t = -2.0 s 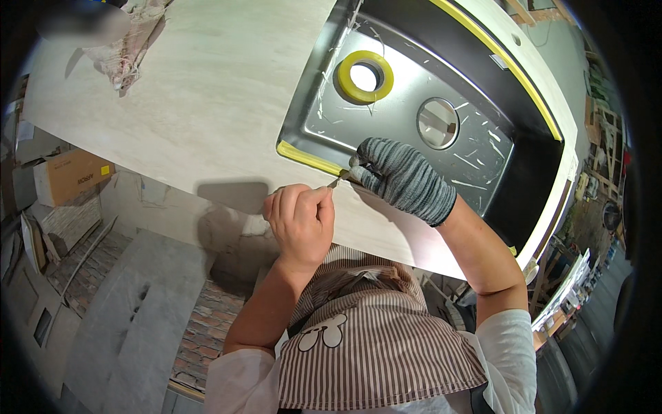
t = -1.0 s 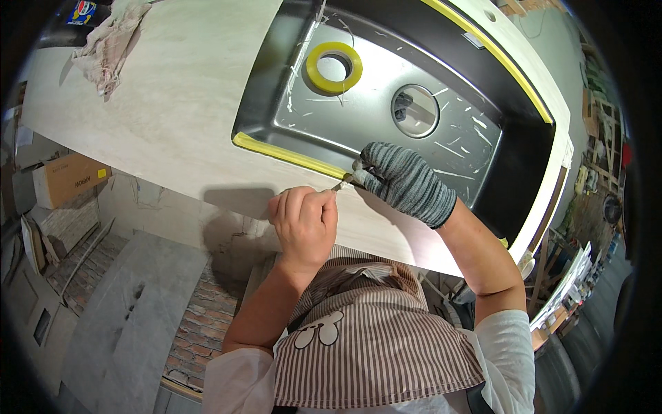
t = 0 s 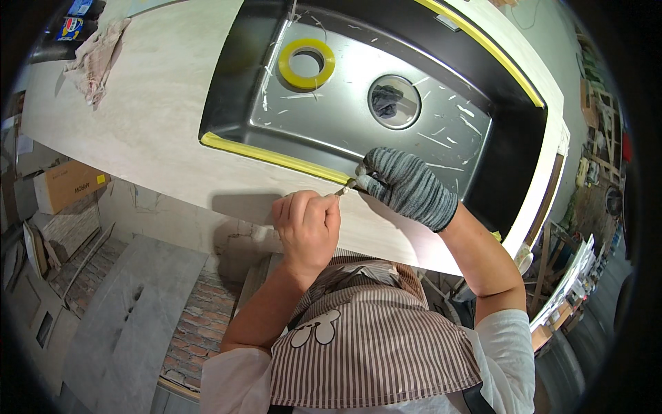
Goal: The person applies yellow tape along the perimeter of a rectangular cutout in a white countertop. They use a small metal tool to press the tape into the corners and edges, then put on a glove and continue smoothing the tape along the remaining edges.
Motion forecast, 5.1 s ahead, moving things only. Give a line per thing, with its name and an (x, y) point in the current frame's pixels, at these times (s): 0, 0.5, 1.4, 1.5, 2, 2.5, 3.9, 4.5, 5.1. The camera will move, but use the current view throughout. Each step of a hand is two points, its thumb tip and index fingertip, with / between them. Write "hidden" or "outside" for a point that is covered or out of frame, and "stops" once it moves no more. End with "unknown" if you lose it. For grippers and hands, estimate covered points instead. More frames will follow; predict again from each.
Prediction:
small metal blade: (345, 188) (362, 193) (390, 204) (393, 206) (399, 210) (406, 209) (427, 216) (433, 219) (441, 224)
left hand: (331, 200)/(330, 198) (348, 205)/(348, 204) (376, 216)/(379, 216) (379, 218)/(383, 218) (385, 222)/(388, 219) (393, 221)/(397, 223) (415, 228)/(421, 229) (423, 230)/(428, 231) (432, 235)/(438, 236)
right hand: (361, 184)/(368, 170) (378, 192)/(382, 177) (404, 200)/(408, 191) (406, 202)/(410, 191) (413, 205)/(414, 193) (417, 207)/(421, 194) (437, 212)/(442, 202) (443, 214)/(448, 205) (450, 217)/(452, 207)

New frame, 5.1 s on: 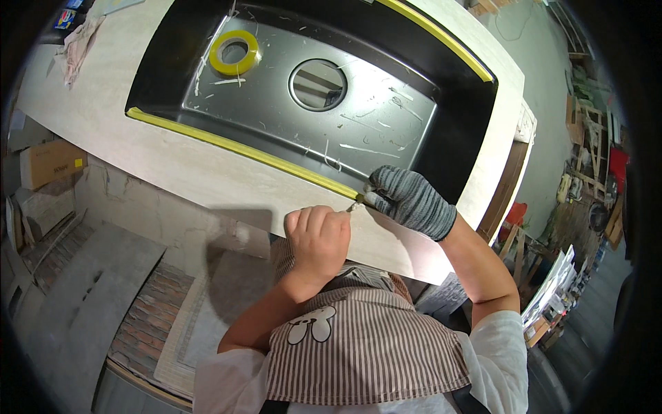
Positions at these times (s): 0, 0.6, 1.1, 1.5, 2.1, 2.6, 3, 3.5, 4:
small metal blade: (354, 206) (369, 210) (389, 219) (403, 225) (416, 235) (503, 199) (501, 189) (495, 192) (506, 202)
left hand: (344, 218)/(345, 216) (359, 222)/(360, 220) (377, 231)/(381, 229) (391, 238)/(395, 238) (391, 251)/(396, 245) (362, 234)/(370, 231) (362, 235)/(368, 231) (363, 234)/(368, 231) (392, 245)/(395, 240)
right hand: (368, 200)/(372, 188) (382, 205)/(386, 197) (402, 216)/(408, 206) (414, 223)/(414, 211) (452, 222)/(452, 213) (504, 209)/(505, 206) (500, 191)/(499, 191) (497, 214)/(500, 206) (504, 220)/(508, 209)

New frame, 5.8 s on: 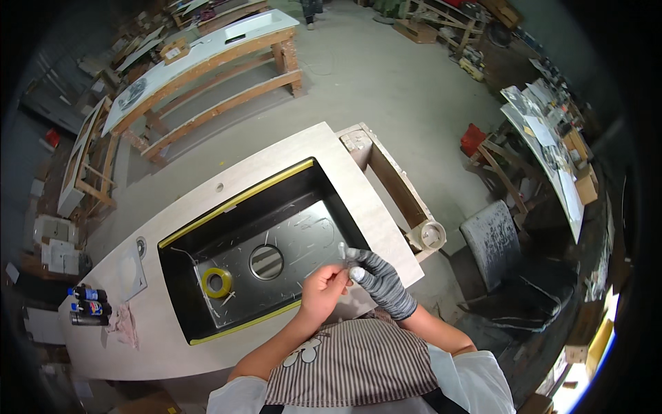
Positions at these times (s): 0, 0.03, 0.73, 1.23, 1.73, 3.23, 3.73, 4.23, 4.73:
small metal blade: (346, 265) (347, 266) (377, 328) (370, 322) (364, 317) (378, 269) (378, 272) (375, 277) (374, 278)
left hand: (345, 272)/(348, 271) (346, 275)/(349, 275) (362, 334)/(356, 340) (361, 326)/(356, 333) (355, 322)/(346, 332) (366, 265)/(360, 266) (367, 267)/(361, 267) (363, 270)/(358, 270) (361, 271)/(356, 271)
right hand: (354, 266)/(351, 256) (350, 271)/(347, 261) (416, 296)/(403, 292) (370, 304)/(348, 306) (379, 326)/(383, 314) (386, 272)/(389, 268) (385, 277)/(388, 272) (381, 282)/(385, 278) (379, 283)/(383, 279)

